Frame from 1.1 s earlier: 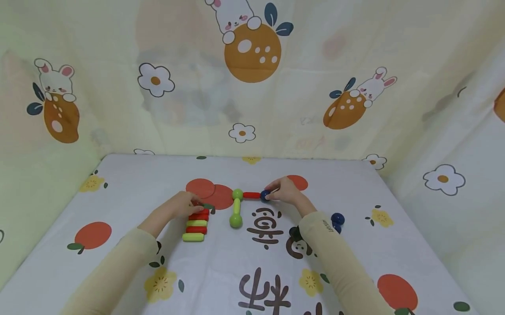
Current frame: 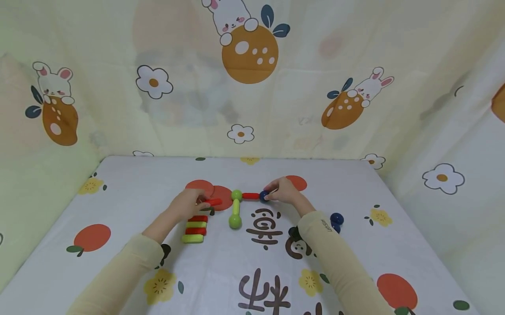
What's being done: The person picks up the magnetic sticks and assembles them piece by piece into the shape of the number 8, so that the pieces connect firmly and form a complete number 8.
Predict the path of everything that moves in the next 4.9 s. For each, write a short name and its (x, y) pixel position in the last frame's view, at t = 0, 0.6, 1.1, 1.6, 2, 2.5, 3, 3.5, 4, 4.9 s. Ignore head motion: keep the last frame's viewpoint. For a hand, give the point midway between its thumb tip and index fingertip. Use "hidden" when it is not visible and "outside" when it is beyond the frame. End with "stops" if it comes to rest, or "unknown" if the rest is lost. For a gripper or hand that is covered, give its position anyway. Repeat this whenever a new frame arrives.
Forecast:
red magnetic stick: (212, 202) (240, 209) (251, 223) stops
left hand: (219, 203) (247, 208) (257, 219) (258, 218) (253, 219) stops
right hand: (272, 193) (272, 193) (272, 193) (272, 193) (272, 193) (272, 193) (272, 193) (277, 190) (294, 194) (320, 218)

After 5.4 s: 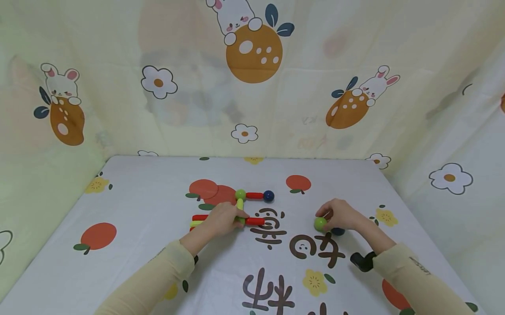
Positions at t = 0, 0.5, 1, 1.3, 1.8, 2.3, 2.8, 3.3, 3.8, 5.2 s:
green magnetic ball: (320, 224) (312, 223) (299, 222) (291, 222) (279, 220) (270, 220) stops
left hand: (256, 221) (256, 220) (256, 220) (255, 220) (255, 219) (255, 219) (255, 220) (254, 219) (244, 213) (212, 216)
right hand: (324, 221) (317, 220) (306, 220) (298, 219) (287, 218) (279, 218) stops

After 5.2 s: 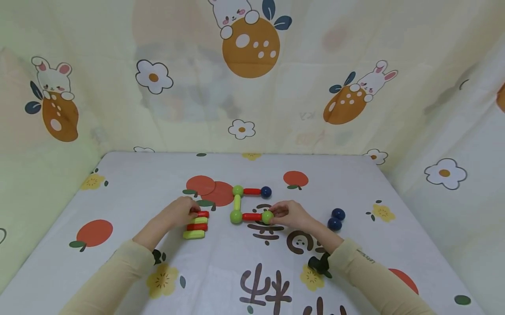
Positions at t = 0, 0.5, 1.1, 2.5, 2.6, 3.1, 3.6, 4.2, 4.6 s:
red magnetic stick: (200, 214) (209, 207) (236, 195) (267, 202) (266, 202) (266, 204) (267, 204) (266, 198) (265, 197)
left hand: (209, 212) (218, 207) (246, 195) (274, 206) (274, 206) (268, 205) (251, 214) (250, 209) (248, 207)

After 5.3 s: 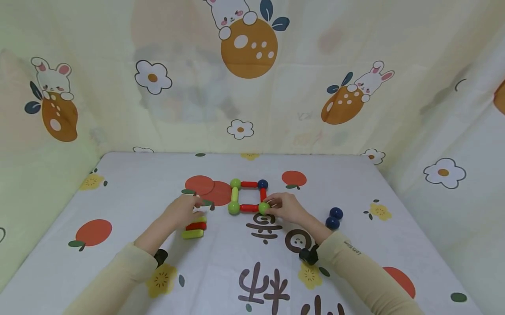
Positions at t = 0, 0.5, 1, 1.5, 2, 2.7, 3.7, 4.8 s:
light green magnetic stick: (200, 220) (198, 220) (201, 215) (221, 215) (228, 230) (232, 223) stops
left hand: (215, 209) (208, 218) (212, 214) (231, 216) (239, 226) (242, 222) (241, 211) (246, 202)
right hand: (273, 206) (272, 205) (272, 205) (272, 205) (272, 205) (271, 205) (272, 205) (295, 204)

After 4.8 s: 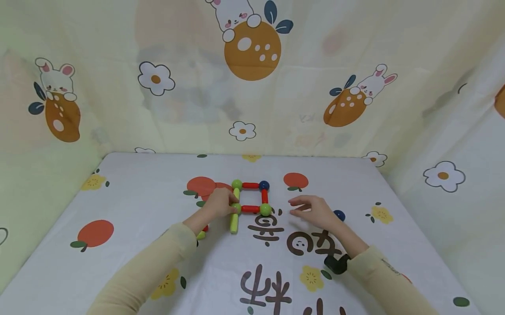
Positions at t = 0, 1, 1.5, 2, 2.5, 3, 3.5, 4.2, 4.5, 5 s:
dark blue magnetic ball: (334, 226) (334, 226) (333, 226) (324, 229) (299, 232) (273, 236) (254, 240) (233, 237) stops
right hand: (297, 206) (334, 212) (336, 219) (328, 224) (305, 228) (282, 232) (263, 237) (243, 235) stops

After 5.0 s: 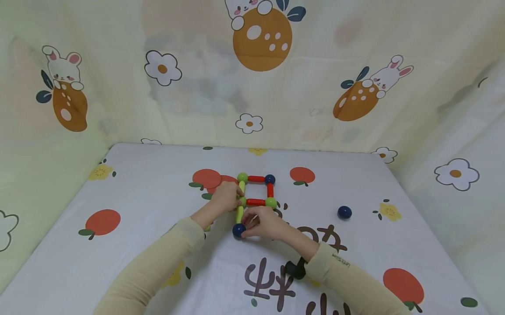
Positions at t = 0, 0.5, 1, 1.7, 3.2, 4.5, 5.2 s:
red magnetic stick: (209, 222) (209, 222) (209, 222) (209, 222) (209, 222) (211, 208) (237, 208)
left hand: (252, 198) (253, 198) (252, 198) (252, 198) (228, 208) (219, 207) (245, 208)
right hand: (250, 226) (261, 215) (274, 201) (277, 200) stops

